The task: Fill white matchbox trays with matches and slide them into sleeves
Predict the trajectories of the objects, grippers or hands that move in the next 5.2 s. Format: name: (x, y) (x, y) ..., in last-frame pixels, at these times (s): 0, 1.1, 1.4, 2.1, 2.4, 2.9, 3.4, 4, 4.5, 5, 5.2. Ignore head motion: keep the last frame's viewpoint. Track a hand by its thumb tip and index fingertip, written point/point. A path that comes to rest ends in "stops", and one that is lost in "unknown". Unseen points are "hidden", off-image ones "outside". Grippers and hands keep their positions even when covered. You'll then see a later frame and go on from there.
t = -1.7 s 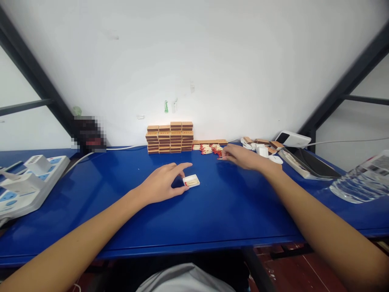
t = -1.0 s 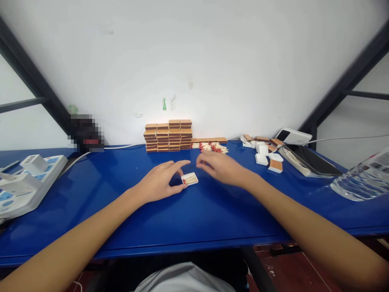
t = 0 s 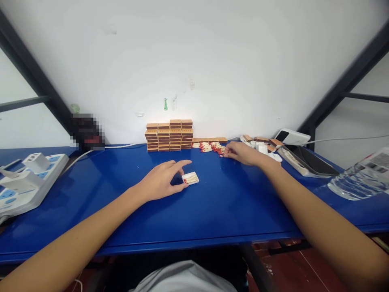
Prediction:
red-tipped match: hidden (224, 157) (224, 157) (191, 176) hidden hidden hidden hidden hidden hidden hidden
red-tipped match: hidden hidden hidden hidden hidden hidden hidden hidden (222, 156) (188, 177) hidden
right hand: (224, 155)/(228, 156) (220, 157)/(226, 157) (220, 157)/(227, 158) (193, 175)/(193, 176) (197, 176)/(197, 178) (220, 155)/(221, 157) (222, 155)/(225, 156) (220, 155)/(224, 156) (218, 155)/(223, 157) (189, 177)/(190, 179) (198, 165)/(199, 168)

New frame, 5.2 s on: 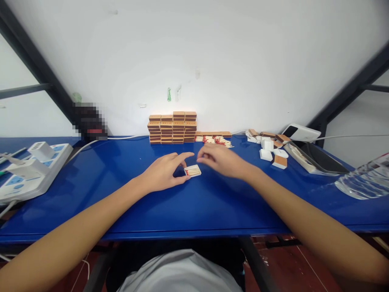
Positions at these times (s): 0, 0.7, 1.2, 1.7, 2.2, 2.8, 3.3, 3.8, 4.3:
red-tipped match: hidden hidden (228, 148) (193, 168) hidden hidden hidden hidden hidden
red-tipped match: hidden hidden hidden hidden hidden (228, 148) (195, 165) (193, 168) hidden
right hand: (200, 159)/(201, 161) (228, 148)/(231, 150) (228, 148)/(232, 150) (196, 165)/(195, 167) (221, 147)/(221, 149) (226, 147)/(231, 149) (201, 161)/(202, 164) (198, 165)/(196, 167) (197, 167)/(196, 170)

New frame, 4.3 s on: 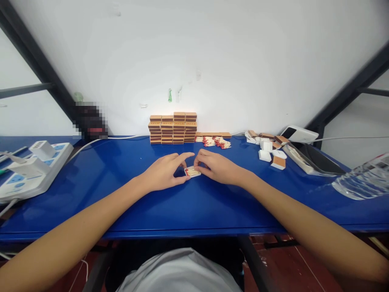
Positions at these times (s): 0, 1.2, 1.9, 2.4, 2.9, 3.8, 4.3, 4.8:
red-tipped match: hidden hidden hidden hidden (227, 148) (192, 169) hidden hidden
right hand: (197, 167)/(196, 170) (227, 148)/(229, 150) (229, 149)/(231, 151) (228, 148)/(229, 149) (230, 148)/(228, 149) (195, 168)/(195, 170) (223, 146)/(223, 149) (228, 149)/(230, 151)

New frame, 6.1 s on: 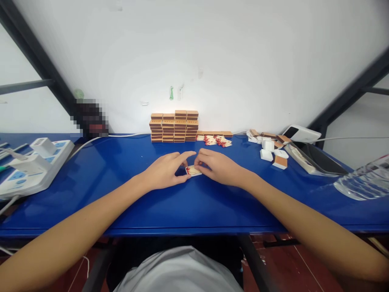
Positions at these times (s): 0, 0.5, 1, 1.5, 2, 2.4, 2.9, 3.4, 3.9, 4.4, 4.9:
red-tipped match: hidden hidden hidden hidden (227, 147) (195, 164) (194, 167) (193, 168) hidden hidden hidden
left hand: (188, 176)/(197, 155) (188, 176)/(196, 155) (189, 176)/(197, 155) (189, 176)/(197, 156) (189, 176)/(197, 155) (189, 176)/(197, 155) (188, 176)/(196, 155) (188, 176)/(196, 155) (188, 176)/(196, 155) (188, 176)/(196, 155) (189, 175)/(190, 174)
right hand: (198, 165)/(197, 168) (232, 144)/(230, 145) (229, 145)/(230, 147) (228, 147)/(230, 150) (225, 147)/(228, 149) (198, 163)/(200, 166) (200, 167)/(200, 170) (198, 167)/(200, 170) (200, 168)/(203, 170) (200, 166)/(196, 170) (198, 168)/(198, 169)

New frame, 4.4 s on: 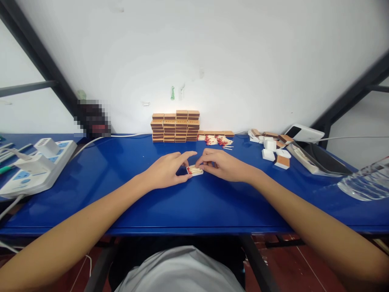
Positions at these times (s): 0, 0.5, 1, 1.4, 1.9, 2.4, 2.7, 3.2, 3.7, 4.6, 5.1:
red-tipped match: (228, 148) (228, 148) (228, 148) (228, 148) (226, 149) (226, 150) (224, 149) (196, 166) hidden hidden hidden
left hand: (189, 176)/(198, 155) (191, 175)/(191, 174) (190, 175)/(191, 173) (190, 176)/(197, 161) (190, 175)/(198, 159) (189, 175)/(198, 158) (189, 175)/(198, 158) (190, 176)/(198, 157) (191, 176)/(194, 167) (190, 176)/(196, 164) (191, 176)/(197, 162)
right hand: (201, 166)/(197, 169) (199, 167)/(200, 169) (209, 156)/(211, 158) (227, 148)/(228, 149) (224, 148)/(227, 150) (228, 149)/(230, 151) (226, 150)/(230, 152) (201, 165)/(203, 167) (202, 165)/(204, 167) (230, 145)/(229, 146) (229, 145)/(233, 148)

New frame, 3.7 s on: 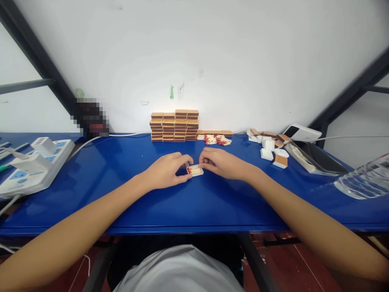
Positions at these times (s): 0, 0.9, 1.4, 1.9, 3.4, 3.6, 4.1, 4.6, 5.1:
red-tipped match: hidden hidden (228, 146) (195, 165) hidden hidden hidden hidden hidden
red-tipped match: hidden hidden hidden hidden hidden hidden (227, 146) (194, 165) hidden
left hand: (190, 176)/(193, 167) (189, 176)/(195, 164) (190, 176)/(196, 161) (189, 175)/(197, 156) (189, 176)/(190, 173) (190, 176)/(190, 173) (190, 175)/(190, 172) (188, 175)/(193, 163) (189, 174)/(192, 167)
right hand: (201, 164)/(203, 167) (229, 144)/(228, 146) (228, 145)/(232, 148) (201, 163)/(202, 166) (231, 143)/(229, 144) (230, 144)/(230, 145) (226, 146)/(230, 148) (197, 165)/(197, 166) (230, 130)/(231, 133)

